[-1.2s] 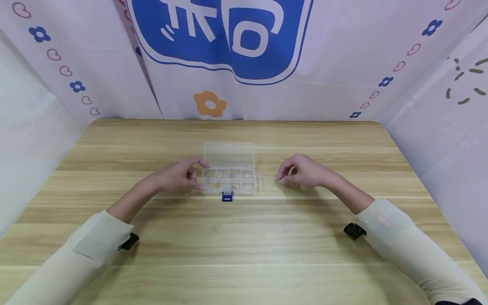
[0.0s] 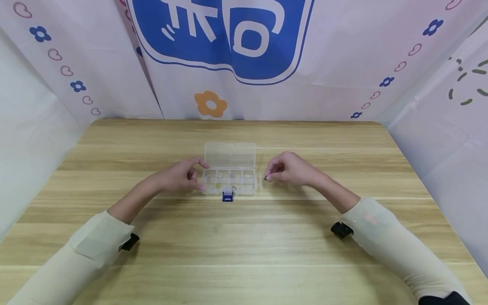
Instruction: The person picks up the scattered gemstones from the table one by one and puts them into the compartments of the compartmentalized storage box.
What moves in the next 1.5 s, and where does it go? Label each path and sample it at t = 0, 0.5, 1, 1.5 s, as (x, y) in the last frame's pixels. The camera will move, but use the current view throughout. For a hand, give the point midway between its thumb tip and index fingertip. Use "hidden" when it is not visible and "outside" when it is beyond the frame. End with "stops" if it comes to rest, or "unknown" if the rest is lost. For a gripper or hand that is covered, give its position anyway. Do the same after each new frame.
small dark blue gemstone: (266, 178) (254, 179) (249, 180) (249, 185)
right hand: (260, 179) (250, 180) (245, 181) (245, 181)

